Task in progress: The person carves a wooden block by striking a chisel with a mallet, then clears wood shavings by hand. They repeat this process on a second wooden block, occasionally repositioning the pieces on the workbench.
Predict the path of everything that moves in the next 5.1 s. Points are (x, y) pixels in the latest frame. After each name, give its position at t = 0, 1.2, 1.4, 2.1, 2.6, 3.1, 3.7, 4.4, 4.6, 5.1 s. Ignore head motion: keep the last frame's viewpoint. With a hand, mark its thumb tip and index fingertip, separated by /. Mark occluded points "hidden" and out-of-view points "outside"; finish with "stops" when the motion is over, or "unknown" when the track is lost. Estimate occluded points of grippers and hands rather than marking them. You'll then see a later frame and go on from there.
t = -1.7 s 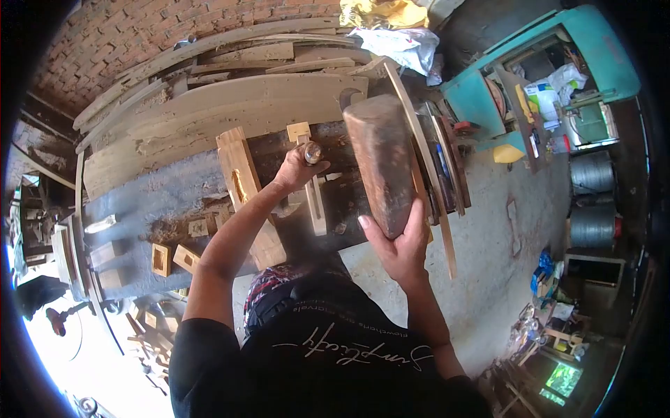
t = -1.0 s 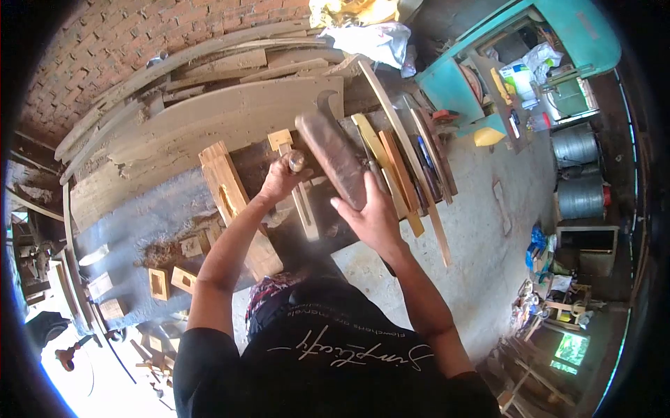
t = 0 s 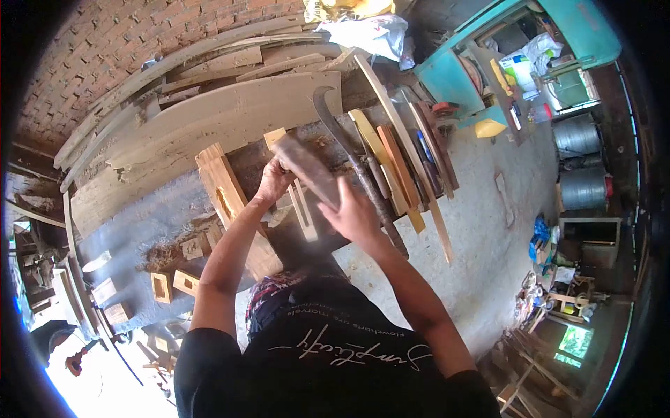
dark wooden mallet: (311, 172) (324, 235) (332, 221) (319, 163) (312, 171) (329, 214) (328, 229) stops
wooden-handled chisel: (285, 167) (283, 162) (290, 164) (293, 167) (287, 165) (291, 161) (279, 144) (290, 133) (282, 131) (281, 128)
left hand: (304, 170)/(298, 164) (304, 163)/(296, 165) (310, 166)/(302, 166) (309, 173)/(310, 163) (305, 166)/(305, 160) (308, 161)/(302, 160) (299, 140)/(292, 145) (314, 127)/(307, 130) (303, 123)/(297, 130) (293, 118)/(290, 125)
right hand: (321, 204)/(339, 177) (332, 262)/(347, 245) (338, 251)/(354, 232) (326, 206)/(352, 170) (323, 205)/(343, 176) (333, 244)/(349, 225) (332, 254)/(345, 243) (328, 255)/(344, 241) stops

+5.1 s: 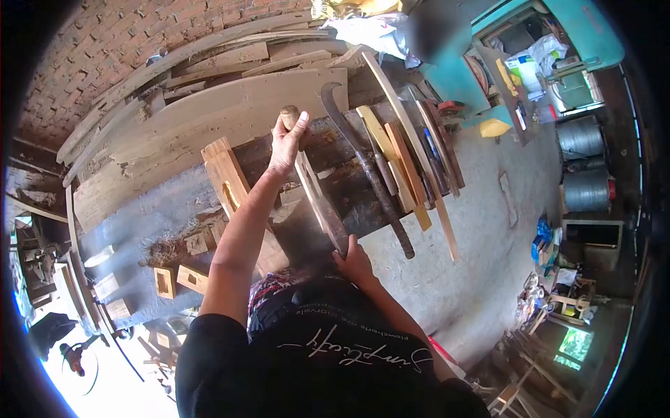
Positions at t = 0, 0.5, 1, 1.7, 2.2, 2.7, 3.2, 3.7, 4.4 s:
dark wooden mallet: (332, 227) (332, 227) (331, 226) (315, 149) (326, 122) (326, 82) (327, 98) (320, 144) (336, 85)
wooden-handled chisel: (291, 122) (296, 135) (292, 134) (292, 145) (296, 142) (302, 140) (302, 139) (297, 143) (303, 139)
left hand: (304, 112)/(299, 119) (317, 128)/(310, 134) (314, 129)/(305, 137) (318, 145)/(317, 140) (316, 140)/(309, 142) (320, 144)/(317, 140) stops
right hand: (334, 254)/(349, 239) (334, 253)/(350, 238) (333, 253)/(349, 240) (326, 186)/(347, 154) (329, 163)/(358, 130) (321, 138)/(359, 100) (330, 156)/(359, 125) (335, 185)/(352, 159) (334, 150)/(363, 121)

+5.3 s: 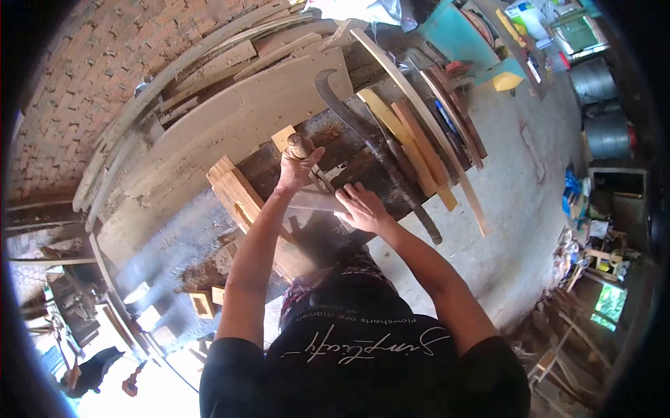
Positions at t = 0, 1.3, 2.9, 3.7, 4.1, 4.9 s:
dark wooden mallet: (319, 202) (302, 195) (303, 185) (296, 187) (303, 189) (306, 187)
wooden-handled chisel: (303, 152) (298, 151) (316, 155) (329, 182) (309, 151) (279, 143)
left hand: (323, 150)/(315, 150) (318, 142)/(310, 148) (331, 139)/(322, 145) (348, 172)/(339, 171) (324, 141)/(319, 147) (251, 115)/(253, 124)
right hand: (341, 215)/(342, 194) (328, 200)/(332, 192) (330, 198)/(336, 188) (333, 201)/(336, 196) (326, 197)/(330, 186) (327, 201)/(338, 186)

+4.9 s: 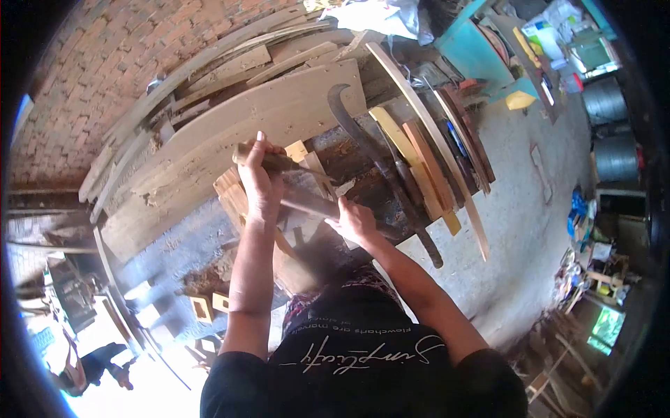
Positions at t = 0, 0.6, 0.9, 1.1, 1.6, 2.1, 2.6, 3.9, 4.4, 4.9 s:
dark wooden mallet: (312, 205) (376, 226) (374, 231) (374, 236) (379, 233) (379, 232) (379, 232) (379, 226) (356, 189) (384, 206)
wooden-handled chisel: (287, 165) (274, 177) (274, 185) (269, 189) (269, 194) (263, 204) (278, 163) (329, 176) (327, 183) (316, 178)
left hand: (260, 135)/(261, 144) (227, 162)/(238, 164) (221, 174)/(235, 167) (222, 176)/(232, 171) (218, 172)/(236, 165) (209, 173)/(236, 167) (267, 149)/(274, 142) (339, 182)/(332, 161) (339, 194)/(333, 175) (330, 186)/(322, 169)
right hand: (332, 220)/(344, 206) (374, 255)/(389, 240) (372, 261)/(385, 249) (369, 267)/(383, 257) (374, 263)/(388, 256) (377, 262)/(388, 253) (376, 262)/(388, 255) (378, 255)/(393, 239) (372, 233)/(393, 211) (382, 246)/(402, 226)

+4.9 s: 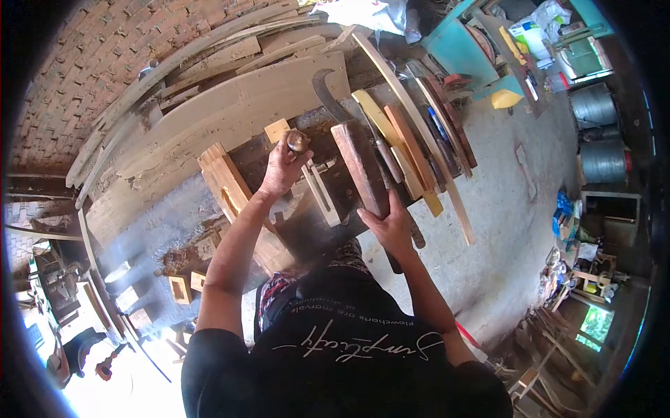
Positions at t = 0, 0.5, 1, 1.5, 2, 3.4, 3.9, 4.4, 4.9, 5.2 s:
dark wooden mallet: (362, 170) (351, 164) (332, 151) (354, 160) (359, 165) (339, 218) (335, 216) (335, 216) (337, 201) (304, 170)
wooden-handled chisel: (297, 144) (302, 144) (295, 146) (301, 150) (293, 149) (298, 157) (288, 127) (287, 145) (285, 153) (279, 161)
left hand: (310, 153)/(303, 136) (314, 153)/(306, 135) (307, 156)/(300, 137) (312, 160)/(305, 143) (305, 156)/(296, 139) (310, 164)/(300, 143) (303, 137)/(292, 112) (298, 149)/(287, 131) (297, 160)/(285, 145) (297, 162)/(287, 145)
right hand: (361, 210)/(381, 191) (358, 208)/(375, 190) (345, 196)/(365, 175) (356, 199)/(378, 180) (359, 204)/(377, 191) (351, 247)/(365, 230) (348, 247)/(362, 230) (347, 248)/(361, 230) (347, 239)/(365, 220) (331, 207)/(346, 181)

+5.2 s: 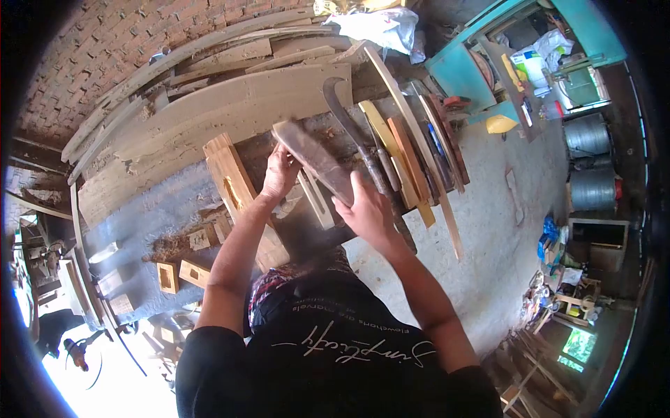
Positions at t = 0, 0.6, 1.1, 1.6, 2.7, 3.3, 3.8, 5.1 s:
dark wooden mallet: (316, 163) (345, 154) (352, 187) (335, 208) (338, 173) (345, 203) (319, 183) (349, 182)
wooden-handled chisel: (289, 155) (300, 146) (304, 148) (299, 136) (304, 157) (298, 145) (247, 156) (240, 175)
narrow pale slotted wooden block: (310, 185) (310, 185) (310, 185) (310, 185) (310, 185) (310, 185) (305, 179) (330, 178)
left hand: (306, 158)/(299, 140) (309, 154)/(304, 136) (313, 155)/(301, 138) (309, 144)/(296, 128) (311, 163)/(307, 145) (307, 150)/(298, 133) (264, 154)/(249, 138) (227, 151)/(230, 155)
right hand: (338, 201)/(355, 178) (344, 195)/(365, 179) (353, 219)/(371, 202) (348, 237)/(361, 217) (349, 206)/(368, 186) (351, 234)/(368, 222) (318, 214)/(341, 200) (348, 193)/(337, 195)

